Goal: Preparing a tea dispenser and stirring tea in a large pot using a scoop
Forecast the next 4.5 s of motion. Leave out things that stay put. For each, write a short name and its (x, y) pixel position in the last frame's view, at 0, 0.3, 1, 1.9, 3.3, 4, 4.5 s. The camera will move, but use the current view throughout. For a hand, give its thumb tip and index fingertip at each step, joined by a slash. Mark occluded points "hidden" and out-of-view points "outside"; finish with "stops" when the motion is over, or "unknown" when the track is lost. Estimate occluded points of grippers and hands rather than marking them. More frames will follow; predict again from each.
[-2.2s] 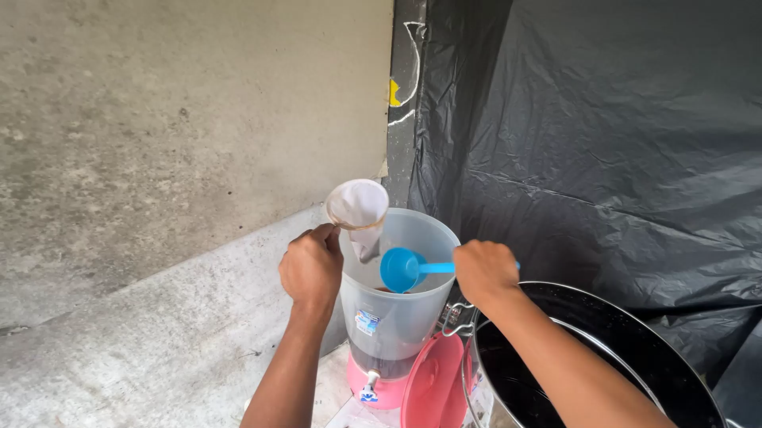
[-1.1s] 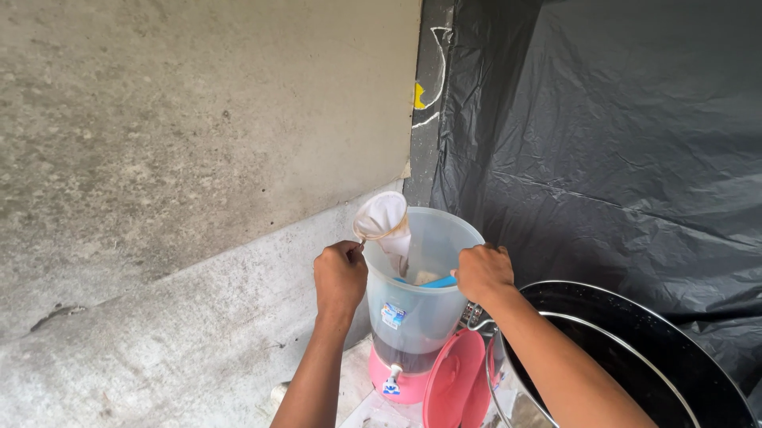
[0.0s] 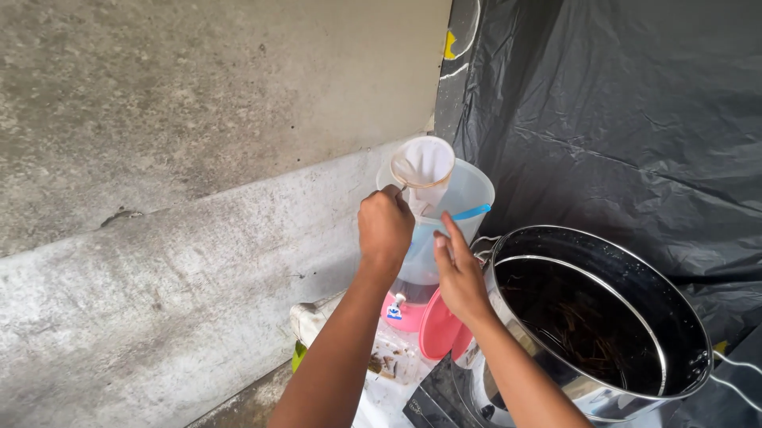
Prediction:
white cloth tea strainer: (423, 168) (436, 143) (393, 190) (384, 337) (395, 345) (392, 351) (391, 351)
left hand: (394, 202)/(400, 204) (395, 188)/(401, 191) (363, 232)/(371, 232) (368, 361)/(374, 363) (383, 376)/(377, 381) (383, 380)/(389, 386) (364, 390)/(373, 380)
right hand: (444, 242)/(446, 214) (445, 211)/(452, 172) (403, 247)/(415, 206) (395, 369)/(397, 353) (378, 362)/(387, 354) (377, 391)/(361, 413) (389, 392)/(382, 404)

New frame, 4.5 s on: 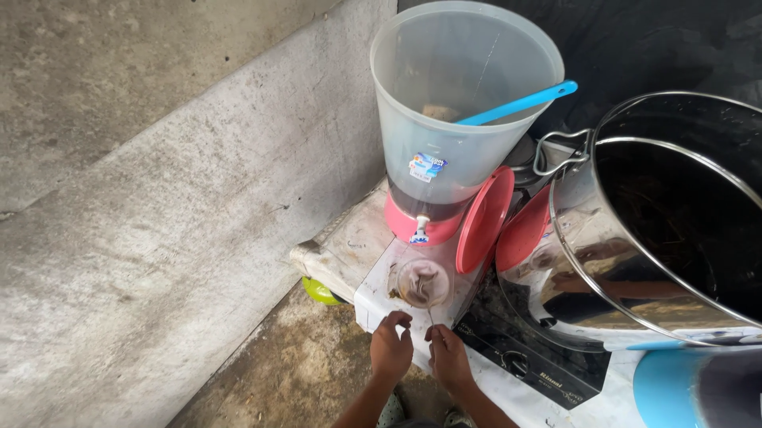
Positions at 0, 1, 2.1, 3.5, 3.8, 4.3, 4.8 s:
white cloth tea strainer: (423, 284) (425, 284) (428, 284) (419, 289) (399, 279) (384, 273) (390, 274)
left hand: (404, 332)/(411, 319) (395, 310)/(408, 295) (394, 319)/(402, 285) (408, 314)/(413, 326) (389, 305)/(392, 312) (370, 297)/(375, 307) (374, 297)/(379, 308)
right hand: (432, 328)/(428, 343) (432, 333)/(427, 347) (434, 332)/(426, 346) (433, 300)/(437, 303) (427, 290)/(430, 289) (424, 287)/(425, 291) (429, 282)/(427, 277)

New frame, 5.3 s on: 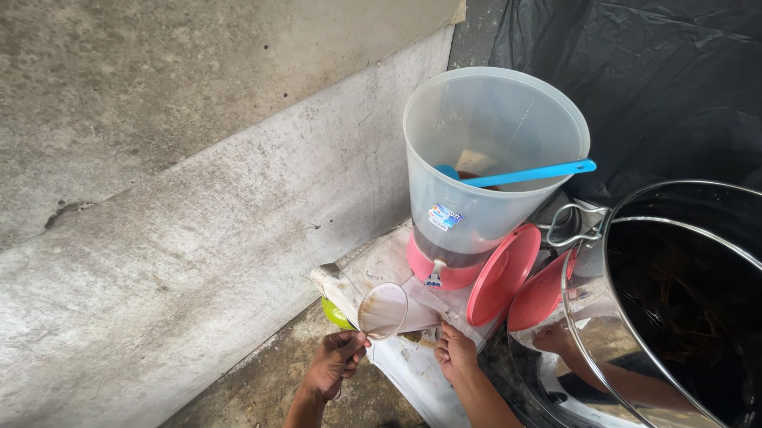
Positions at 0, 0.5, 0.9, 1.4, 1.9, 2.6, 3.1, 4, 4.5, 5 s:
white cloth tea strainer: (388, 311) (392, 311) (400, 308) (394, 305) (393, 308) (389, 306) (394, 307) (394, 304) (391, 303) (406, 312)
left hand: (366, 335)/(367, 345) (372, 333)/(376, 342) (382, 329)/(388, 339) (376, 327)/(383, 337) (374, 327)/(381, 339) (370, 327)/(377, 338) (375, 327)/(381, 339) (376, 324)/(383, 335) (374, 325)/(377, 335) (388, 334)/(390, 345)
right hand: (442, 324)/(443, 321) (431, 335)/(429, 332) (432, 337)/(427, 329) (430, 327)/(433, 328) (431, 325)/(433, 323) (433, 326)/(434, 326) (425, 329)/(427, 327) (413, 328)/(416, 322) (432, 326)/(428, 329) (431, 332)/(433, 331)

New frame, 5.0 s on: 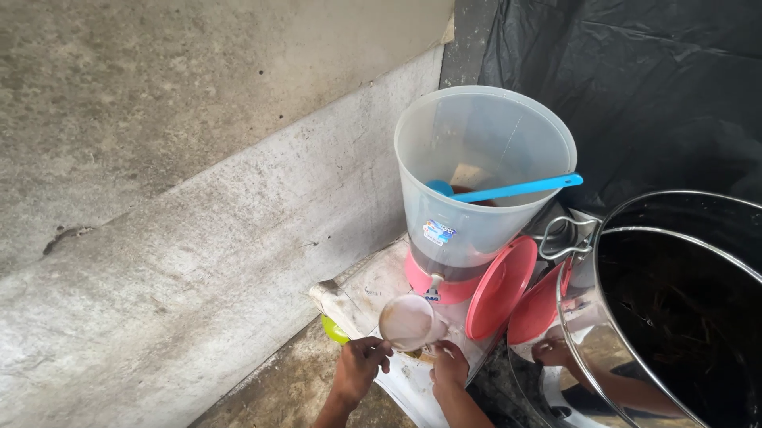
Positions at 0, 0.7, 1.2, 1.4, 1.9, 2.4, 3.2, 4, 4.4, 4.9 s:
white cloth tea strainer: (408, 322) (422, 342) (427, 341) (425, 342) (431, 332) (423, 325) (402, 301) (385, 300) (400, 312) (400, 306)
left hand: (390, 344)/(393, 356) (397, 357)/(394, 375) (405, 349)/(408, 359) (402, 354)/(396, 364) (397, 348)/(402, 344) (382, 338)/(393, 341) (368, 328)/(370, 324) (363, 331)/(364, 328) (391, 346)/(376, 342) (420, 341)/(417, 347)
right hand: (434, 342)/(436, 341) (442, 336)/(446, 340) (452, 337)/(454, 338) (449, 337)/(454, 338) (457, 327)/(458, 333) (450, 321)/(448, 329) (437, 340)/(448, 324) (439, 339)/(443, 329) (430, 335)/(439, 327) (414, 345)/(426, 336)

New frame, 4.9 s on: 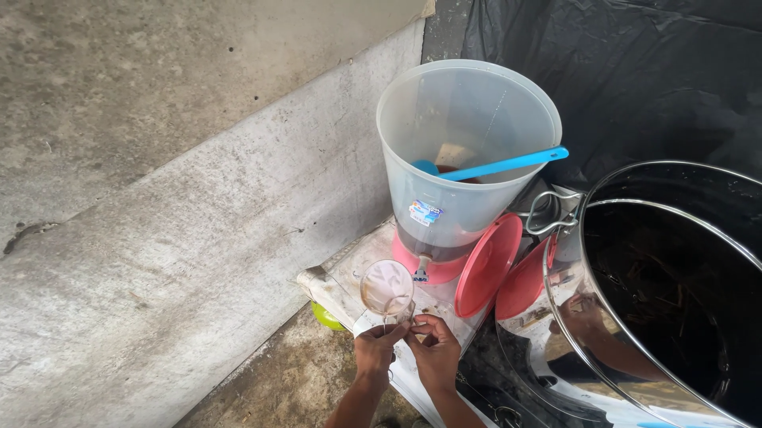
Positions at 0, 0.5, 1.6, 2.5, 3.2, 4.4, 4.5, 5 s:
white cloth tea strainer: (388, 290) (391, 291) (386, 283) (380, 284) (386, 286) (396, 285) (396, 284) (408, 286)
left hand: (409, 323)/(406, 329) (404, 321)/(407, 328) (399, 310)/(400, 322) (390, 311)/(391, 320) (392, 313)/(396, 323) (410, 323)/(404, 315) (410, 325)/(402, 316) (410, 319)/(411, 317)
right hand: (403, 328)/(415, 318) (419, 325)/(425, 313) (410, 329)/(414, 313) (408, 323)/(407, 320) (416, 318)/(414, 320) (414, 323)/(415, 316) (413, 324)/(412, 321) (420, 322)/(424, 322)

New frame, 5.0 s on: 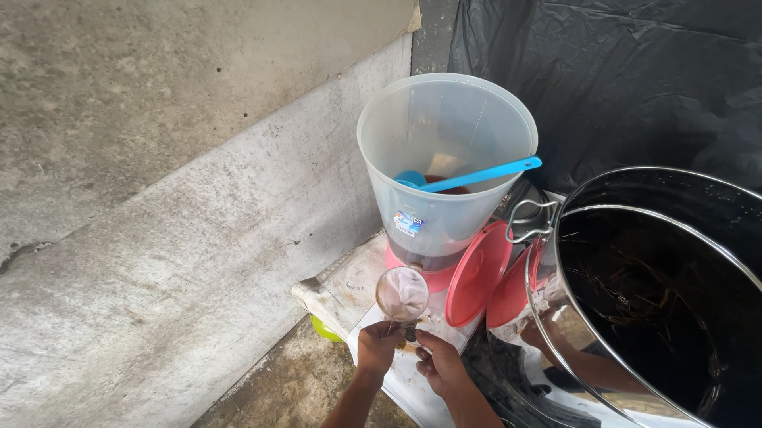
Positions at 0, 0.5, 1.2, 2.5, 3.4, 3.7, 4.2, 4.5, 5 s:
white cloth tea strainer: (402, 296) (386, 300) (393, 304) (388, 300) (402, 301) (407, 302) (396, 299) stops
left hand: (405, 329)/(406, 327) (389, 334)/(390, 332) (400, 333)/(401, 334) (392, 329)/(393, 331) (406, 332)/(408, 338) (408, 333)/(407, 341) (403, 328)/(402, 334) (402, 330)/(404, 333) (402, 331)/(398, 331)
right hand: (416, 332)/(420, 332) (424, 330)/(422, 332) (410, 333)/(409, 334) (404, 334)/(403, 330) (411, 330)/(408, 331) (415, 330)/(412, 335) (410, 337)/(409, 333) (406, 336)/(407, 330) (414, 334)/(412, 337)

